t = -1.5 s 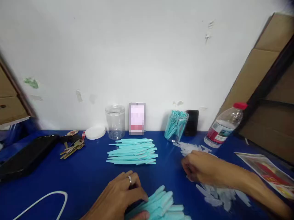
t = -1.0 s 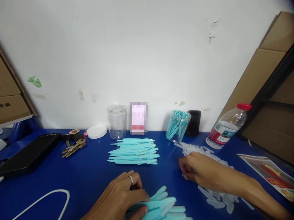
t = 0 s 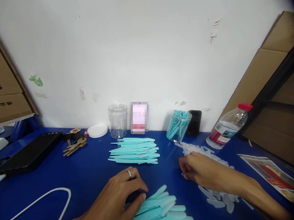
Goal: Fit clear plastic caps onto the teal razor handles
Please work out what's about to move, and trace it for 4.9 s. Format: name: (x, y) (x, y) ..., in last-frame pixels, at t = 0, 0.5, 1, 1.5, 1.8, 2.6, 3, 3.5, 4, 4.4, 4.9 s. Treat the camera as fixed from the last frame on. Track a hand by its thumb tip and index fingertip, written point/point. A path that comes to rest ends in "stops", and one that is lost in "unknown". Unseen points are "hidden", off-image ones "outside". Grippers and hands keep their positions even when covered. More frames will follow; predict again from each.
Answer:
teal razor handle: hidden hidden hidden (136, 160) (137, 160) (147, 172) (148, 173) (146, 171) (146, 172) (147, 179) (146, 198)
clear plastic cap: hidden hidden hidden hidden hidden (172, 158) (171, 158) (169, 156) (168, 160) (163, 170) outside
left hand: (141, 192)/(149, 197) (141, 193)/(148, 201) (132, 169)/(142, 161) (127, 161)/(130, 164) (127, 156)/(128, 161) (139, 174)/(135, 187) (140, 175)/(134, 188) (142, 172)/(136, 186) (142, 173)/(137, 187) (140, 181)/(137, 195) (127, 163)/(133, 161)
right hand: (188, 175)/(186, 176) (189, 175)/(187, 177) (187, 174)/(187, 177) (192, 174)/(188, 178) (184, 169)/(183, 172) (173, 150)/(177, 157) (171, 151)/(175, 157) (172, 158)/(173, 156) (169, 157)/(171, 159) (164, 172)/(167, 170) (182, 145)/(183, 153)

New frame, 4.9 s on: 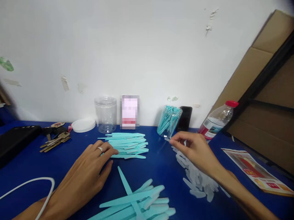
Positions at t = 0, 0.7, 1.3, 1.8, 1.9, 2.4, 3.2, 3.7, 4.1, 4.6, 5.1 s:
teal razor handle: (130, 193) (134, 212) (137, 205) hidden hidden hidden hidden hidden hidden hidden hidden
clear plastic cap: (141, 216) outside hidden hidden hidden hidden hidden hidden hidden hidden hidden
teal razor handle: hidden hidden hidden (124, 159) (125, 160) (124, 159) (117, 156) (121, 166) (127, 177) (129, 184) (130, 187)
clear plastic cap: hidden hidden hidden hidden (167, 148) (155, 162) (154, 165) (150, 165) (151, 167) (145, 180) (145, 184)
left hand: (112, 159)/(119, 156) (118, 190)/(144, 186) (127, 209)/(139, 183) (117, 161)/(116, 162) (117, 162)/(117, 163) (115, 161)/(117, 163) (112, 156)/(114, 161) (122, 166)/(124, 173) (124, 176)/(129, 182) (125, 185)/(131, 193) (125, 186)/(132, 194)
right hand: (170, 140)/(170, 147) (182, 154)/(175, 151) (182, 155)/(179, 156) (173, 146)/(174, 148) (168, 150)/(167, 150) (157, 163)/(152, 165) (157, 165)/(149, 168) (150, 163)/(153, 165) (149, 162)/(153, 167) (143, 181)/(150, 181) (142, 185)/(150, 185)

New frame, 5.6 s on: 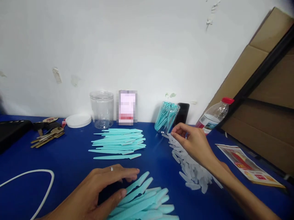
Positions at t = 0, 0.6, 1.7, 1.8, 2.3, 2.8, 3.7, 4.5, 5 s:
teal razor handle: (118, 157) (124, 158) (129, 167) (129, 169) (128, 184) (128, 184) (128, 184) (128, 184) hidden
clear plastic cap: hidden (160, 155) (153, 159) (148, 164) (151, 183) (151, 183) (151, 183) (151, 183) hidden
teal razor handle: hidden hidden hidden hidden hidden (116, 158) (123, 169) (125, 173) (128, 206)
clear plastic cap: hidden hidden hidden hidden hidden hidden (147, 160) (142, 172) (146, 210)
left hand: (121, 187)/(130, 170) (115, 160)/(114, 167) (120, 169)/(121, 175) (121, 172)/(122, 176) (113, 156)/(119, 155) (114, 155)/(113, 161) (119, 165)/(120, 175) (117, 171)/(122, 180) (115, 197)/(125, 207)
right hand: (172, 133)/(172, 137) (165, 156)/(165, 160) (147, 155)/(151, 160) (145, 162)/(149, 164) (157, 146)/(158, 154) (180, 148)/(177, 147) (145, 159)/(146, 162) (142, 179)/(140, 171) outside/(171, 207)

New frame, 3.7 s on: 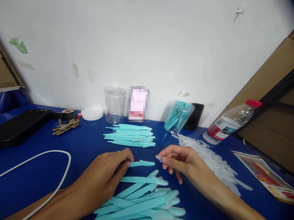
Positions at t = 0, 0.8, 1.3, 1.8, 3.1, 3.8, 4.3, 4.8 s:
teal razor handle: (135, 164) (137, 169) (142, 201) (145, 193) hidden hidden hidden hidden
clear plastic cap: (159, 158) (155, 170) (161, 209) (162, 192) hidden hidden hidden hidden
left hand: (131, 160)/(131, 170) (129, 166)/(134, 174) (129, 191)/(139, 202) (134, 192)/(144, 193) (125, 149)/(130, 134) unknown
right hand: (157, 157)/(158, 161) (156, 176)/(152, 168) outside/(186, 210) (160, 201)/(181, 203) (188, 130)/(190, 139) (208, 145)/(210, 140) (195, 144)/(197, 140) (188, 143)/(187, 145)

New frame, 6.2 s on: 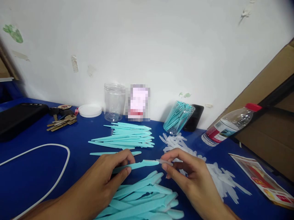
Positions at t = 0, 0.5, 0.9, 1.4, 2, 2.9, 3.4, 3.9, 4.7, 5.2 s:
teal razor handle: (135, 166) (136, 169) (136, 169) (135, 167) (137, 175) (139, 174) (135, 178) stops
clear plastic cap: (164, 162) (160, 165) (163, 163) (163, 159) (156, 173) (151, 166) (156, 167) stops
teal razor handle: (115, 153) (115, 153) (115, 153) (115, 153) (115, 153) (115, 153) (123, 154) (131, 166) (133, 164) (133, 164)
clear plastic cap: hidden hidden hidden hidden hidden hidden hidden hidden (163, 163) (160, 155)
left hand: (133, 164)/(130, 174) (133, 169)/(133, 177) (133, 169)/(136, 174) (132, 166)/(135, 172) (136, 175)/(137, 187) (134, 173)/(143, 171) (120, 154)/(126, 155) (126, 163)/(129, 169) stops
right hand: (161, 163)/(161, 164) (165, 167)/(165, 178) (166, 164)/(166, 168) (162, 154)/(168, 172) (155, 166)/(160, 184) (159, 166)/(151, 169) (178, 150)/(173, 152) (176, 159)/(175, 162) (162, 156)/(165, 162) (164, 155)/(160, 148)

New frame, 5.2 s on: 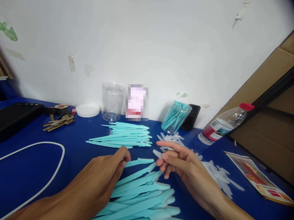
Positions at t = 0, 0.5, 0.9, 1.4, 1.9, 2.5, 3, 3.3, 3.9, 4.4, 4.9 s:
teal razor handle: (131, 163) (131, 164) (131, 164) (131, 164) (137, 180) (138, 173) stops
clear plastic cap: (158, 154) (163, 149) (165, 155) (156, 160) (151, 178) (158, 176) (160, 174) stops
teal razor handle: hidden hidden hidden hidden hidden (121, 147) (131, 157) (134, 160) (135, 166) (135, 159) (138, 163)
clear plastic cap: hidden hidden hidden hidden hidden hidden hidden hidden (167, 152) (169, 146) (163, 157)
left hand: (125, 162)/(128, 167) (125, 163)/(127, 167) (125, 163)/(127, 167) (125, 163)/(127, 167) (129, 192)/(132, 187) (115, 145)/(118, 149) (122, 158)/(133, 157) (124, 161)/(133, 152) (125, 163)/(127, 172) (124, 159)/(125, 162) (129, 168)/(125, 177)
right hand: (161, 154)/(157, 147) (163, 150)/(161, 152) (164, 149)/(162, 153) (156, 162)/(158, 161) (153, 179)/(150, 181) (162, 176)/(161, 180) (173, 145)/(169, 149) (171, 150)/(166, 150) (172, 154)/(167, 154) (168, 143)/(167, 151) (163, 157)/(167, 157)

